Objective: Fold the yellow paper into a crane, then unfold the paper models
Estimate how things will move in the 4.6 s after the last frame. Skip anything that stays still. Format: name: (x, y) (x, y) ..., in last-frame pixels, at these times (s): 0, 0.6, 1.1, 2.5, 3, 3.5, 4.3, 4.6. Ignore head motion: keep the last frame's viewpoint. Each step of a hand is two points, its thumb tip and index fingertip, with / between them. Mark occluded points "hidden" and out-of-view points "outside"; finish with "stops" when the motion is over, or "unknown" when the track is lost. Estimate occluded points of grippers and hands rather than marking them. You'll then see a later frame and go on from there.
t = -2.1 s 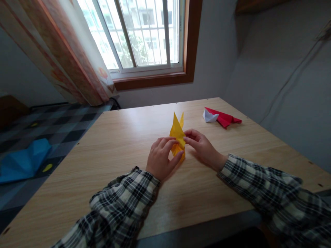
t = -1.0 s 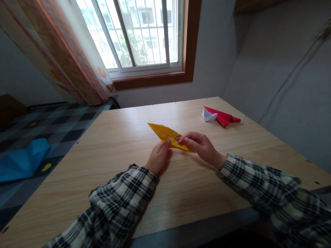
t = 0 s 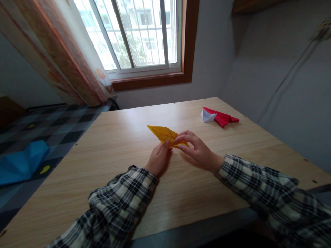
yellow origami paper: (168, 137) (170, 140) (174, 144) (164, 135) (161, 135) (159, 134) (172, 141) (173, 141)
left hand: (170, 139)/(177, 139) (174, 145)/(177, 142) (178, 153)/(180, 151) (160, 135)/(163, 134) (159, 137)/(163, 134) (157, 136)/(161, 134) (169, 140)/(169, 140) (169, 138)/(168, 136)
right hand: (178, 146)/(174, 143) (178, 144)/(176, 143) (179, 142)/(180, 139) (176, 149)/(180, 143) (185, 139)/(180, 136) (180, 141)/(178, 140) (180, 141)/(183, 143) (184, 139)/(184, 139)

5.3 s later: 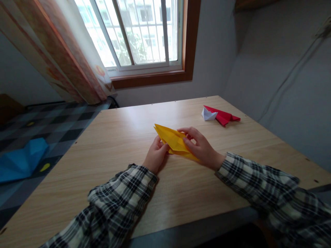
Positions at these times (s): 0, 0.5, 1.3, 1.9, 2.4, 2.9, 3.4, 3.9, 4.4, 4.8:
yellow origami paper: (174, 141) (177, 147) (175, 145) (173, 146) (177, 139) (175, 143) (173, 143) (171, 141) (178, 145) (177, 148)
left hand: (174, 142)/(171, 134) (176, 144)/(174, 136) (171, 139)/(168, 135) (164, 137)/(155, 127) (165, 135)/(172, 146) (182, 149)/(180, 147) (171, 145)/(174, 140) (171, 139)/(172, 137) (176, 145)/(168, 131) (173, 140)/(177, 144)
right hand: (184, 137)/(178, 132) (180, 140)/(177, 135) (184, 140)/(183, 141) (178, 146)/(177, 141) (182, 137)/(183, 135) (180, 141)/(181, 138) (180, 140)/(179, 131) (181, 139)/(177, 135) (180, 142)/(181, 129) (179, 145)/(176, 132)

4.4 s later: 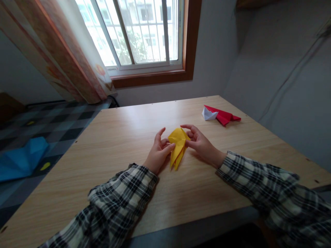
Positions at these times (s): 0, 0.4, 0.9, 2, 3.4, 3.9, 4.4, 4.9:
yellow origami paper: (178, 144) (177, 147) (177, 150) (174, 146) (180, 137) (184, 131) (178, 138) (169, 138)
left hand: (176, 144)/(168, 130) (174, 140)/(177, 143) (180, 146)/(178, 146) (170, 137)/(171, 139) (172, 137)/(174, 136) (181, 149)/(178, 137) (162, 134)/(162, 135) (147, 128)/(148, 131)
right hand: (181, 141)/(181, 128) (179, 144)/(177, 131) (178, 147)/(173, 135) (181, 139)/(177, 137) (186, 131)/(183, 133) (191, 125)/(189, 128) (191, 123)/(188, 127) (185, 132)/(185, 134)

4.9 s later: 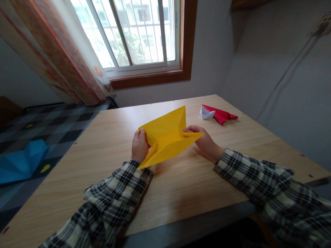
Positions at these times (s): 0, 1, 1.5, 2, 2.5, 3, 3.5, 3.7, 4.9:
yellow origami paper: (168, 138) (167, 138) (173, 137) (181, 133) (176, 137) (167, 128) (138, 130) (134, 132) (128, 130)
red origami paper: (220, 115) (220, 115) (220, 115) (220, 115) (220, 115) (220, 115) (220, 115) (220, 115) (232, 100)
left hand: (146, 128)/(147, 131) (154, 135)/(144, 128) (152, 133)/(145, 126) (157, 131)/(160, 131) (153, 131)/(148, 125) (143, 130)/(144, 122) (131, 133)/(125, 124) (142, 136)/(135, 131) (178, 157)/(184, 148)
right hand: (183, 131)/(183, 133) (182, 135)/(184, 129) (189, 124)/(189, 126) (196, 117)/(195, 120) (195, 120)/(195, 122) (191, 122)/(191, 118) (192, 123)/(191, 118) (191, 123)/(190, 119) (239, 106)/(238, 108)

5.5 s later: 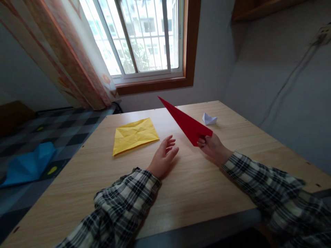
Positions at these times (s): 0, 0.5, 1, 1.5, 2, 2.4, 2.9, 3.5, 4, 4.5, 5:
red origami paper: (189, 126) (175, 146) (176, 144) (179, 146) (183, 140) (183, 141) (180, 143) (174, 142) (174, 142) (173, 144) (169, 149)
left hand: (177, 147)/(174, 136) (172, 142)/(175, 143) (173, 143)/(175, 140) (178, 147)/(180, 142) (167, 142)/(166, 140) (178, 152)/(175, 133) (163, 141)/(164, 131) (158, 141)/(157, 137) (163, 136)/(156, 131) (156, 134)/(152, 134) (145, 132)/(144, 133)
right hand: (197, 129)/(202, 133) (186, 134)/(185, 139) (184, 149)/(179, 131) (185, 139)/(181, 133) (190, 130)/(186, 132) (187, 134)/(183, 133) (187, 135)/(184, 135) (192, 143)/(186, 134) (190, 144)/(183, 134) (191, 146)/(182, 136) (193, 145)/(182, 140)

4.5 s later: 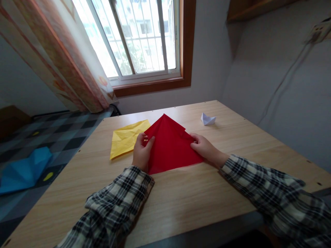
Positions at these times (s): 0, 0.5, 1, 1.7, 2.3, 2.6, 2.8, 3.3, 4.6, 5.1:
red origami paper: (171, 147) (167, 151) (170, 155) (174, 157) (175, 160) (178, 161) (181, 162) (178, 158) (179, 161) (177, 158)
left hand: (154, 136)/(149, 137) (142, 135)/(141, 135) (146, 136)/(145, 136) (153, 137)/(151, 138) (152, 137)/(150, 138) (155, 138)/(152, 139) (157, 139)/(154, 139) (156, 136)/(156, 139) (155, 141)/(154, 141) (155, 143)/(151, 141)
right hand: (191, 147)/(180, 138) (192, 147)/(181, 142) (182, 148)/(178, 137) (185, 140)/(184, 139) (186, 140)/(188, 142) (192, 131)/(194, 133) (194, 130)/(196, 131) (191, 133)/(191, 126) (194, 134)/(194, 137) (190, 141)/(185, 137)

